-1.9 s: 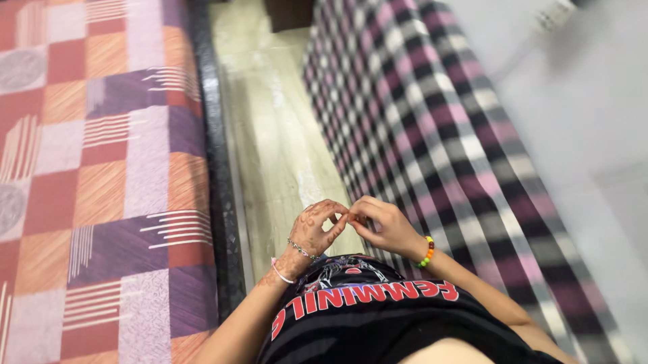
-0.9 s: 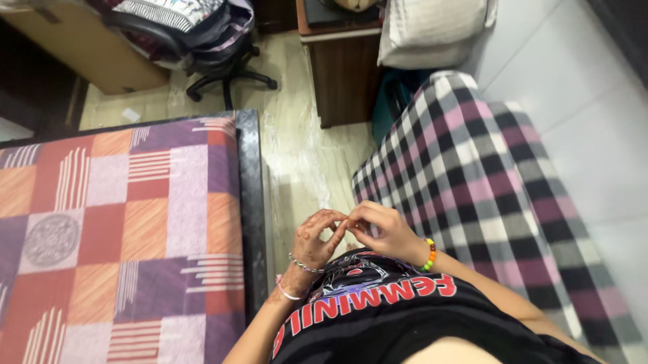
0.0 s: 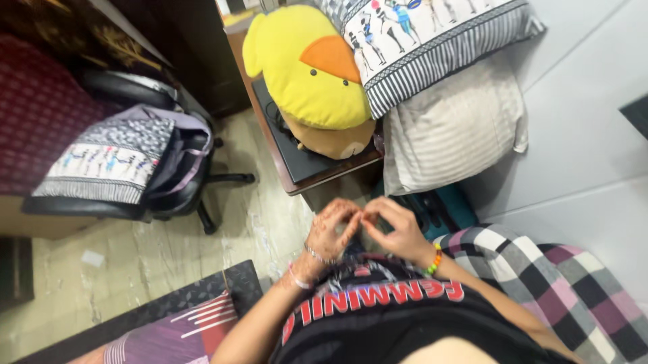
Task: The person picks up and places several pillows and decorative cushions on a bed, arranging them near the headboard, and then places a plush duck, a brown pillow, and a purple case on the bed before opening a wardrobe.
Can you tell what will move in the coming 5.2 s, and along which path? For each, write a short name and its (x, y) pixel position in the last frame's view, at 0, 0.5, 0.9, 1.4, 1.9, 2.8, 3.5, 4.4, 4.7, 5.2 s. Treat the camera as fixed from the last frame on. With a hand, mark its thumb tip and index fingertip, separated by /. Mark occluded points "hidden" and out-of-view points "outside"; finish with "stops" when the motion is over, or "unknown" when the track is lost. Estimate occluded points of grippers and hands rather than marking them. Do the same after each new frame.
grey checkered cushion with dancer print: (425, 35) (425, 35) (425, 35) (418, 31) (368, 32) (43, 225) outside outside outside outside
left hand: (358, 218)/(356, 214) (343, 101)/(343, 98) (361, 68)/(348, 54) (381, 35)/(373, 37) (289, 62)/(292, 69) outside outside outside outside outside
right hand: (364, 223)/(367, 213) (350, 106)/(349, 94) (451, 7)/outside outside outside (31, 155)/(24, 138) outside outside outside outside

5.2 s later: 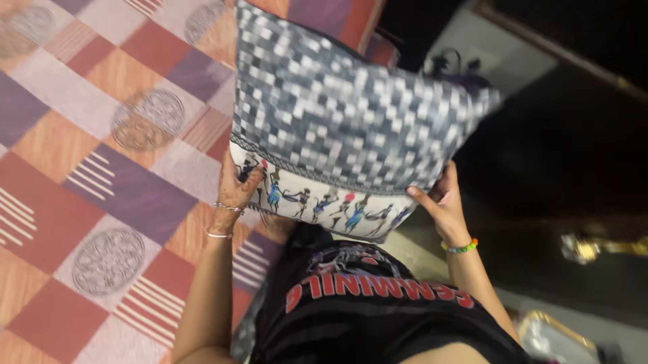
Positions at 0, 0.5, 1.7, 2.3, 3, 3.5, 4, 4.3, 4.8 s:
grey checkered cushion with dancer print: (339, 136) outside (277, 2) (277, 2) hidden hidden hidden hidden hidden
left hand: (260, 169)/(245, 142) (249, 6)/outside (306, 98)/(298, 91) (313, 127)/(302, 112) (334, 326)/(301, 337) outside unknown
right hand: (408, 194)/(432, 155) (345, 3)/outside (321, 79)/(318, 72) (317, 144)/(301, 142) (320, 299)/(314, 313) outside outside outside outside

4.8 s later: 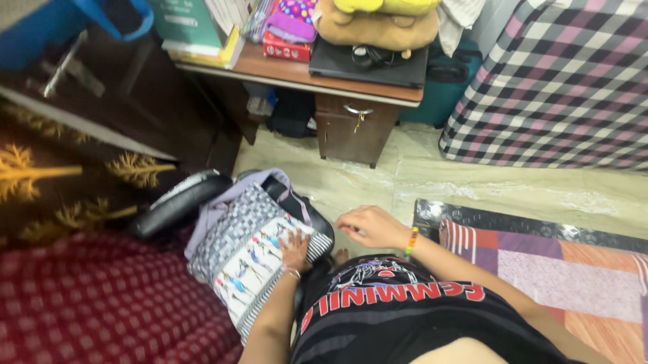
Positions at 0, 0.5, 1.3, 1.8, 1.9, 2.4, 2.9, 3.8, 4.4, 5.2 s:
grey checkered cushion with dancer print and black back: (253, 258) (247, 242) (387, 28) outside outside outside outside outside outside outside
left hand: (310, 267)/(306, 235) (313, 231)/(317, 218) outside outside outside outside outside outside outside outside
right hand: (348, 232)/(340, 228) (344, 155)/(340, 152) (434, 72)/(429, 51) (547, 54)/(515, 54) (574, 61)/(546, 58) outside outside outside outside outside

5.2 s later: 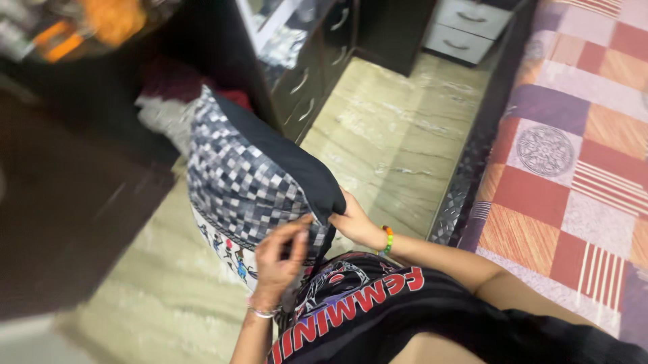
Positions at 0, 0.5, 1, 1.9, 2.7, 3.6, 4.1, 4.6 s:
grey checkered cushion with dancer print and black back: (258, 192) outside outside outside outside (633, 51) stops
left hand: (310, 234)/(308, 228) (307, 0)/outside outside outside outside outside outside (512, 18)/(503, 23)
right hand: (328, 212)/(317, 185) (416, 43)/(421, 16) (562, 18)/(559, 21) outside outside outside outside (489, 32)/(496, 34)

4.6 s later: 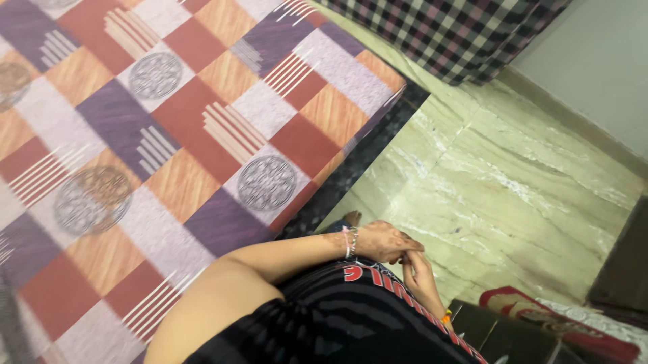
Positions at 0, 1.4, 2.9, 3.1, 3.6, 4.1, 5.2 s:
left hand: (397, 258)/(423, 245) outside outside outside outside outside outside
right hand: (407, 262)/(402, 255) outside outside outside outside outside outside

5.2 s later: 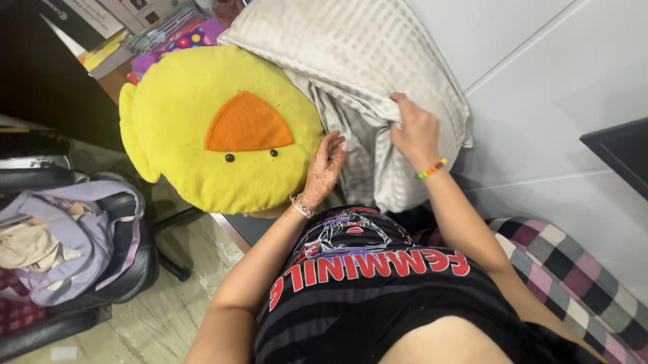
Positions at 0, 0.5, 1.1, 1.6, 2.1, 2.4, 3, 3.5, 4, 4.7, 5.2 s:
white striped pillow: (364, 86) (351, 93) (304, 94) (147, 202) (105, 316) outside outside outside outside outside outside
left hand: (344, 151)/(340, 135) (356, 92)/(359, 91) (284, 93)/(294, 85) outside/(32, 325) outside outside outside outside outside outside outside
right hand: (397, 121)/(392, 97) (383, 170)/(376, 149) (428, 162)/(410, 148) (271, 175)/(263, 124) (93, 322)/(92, 284) outside outside outside outside outside outside

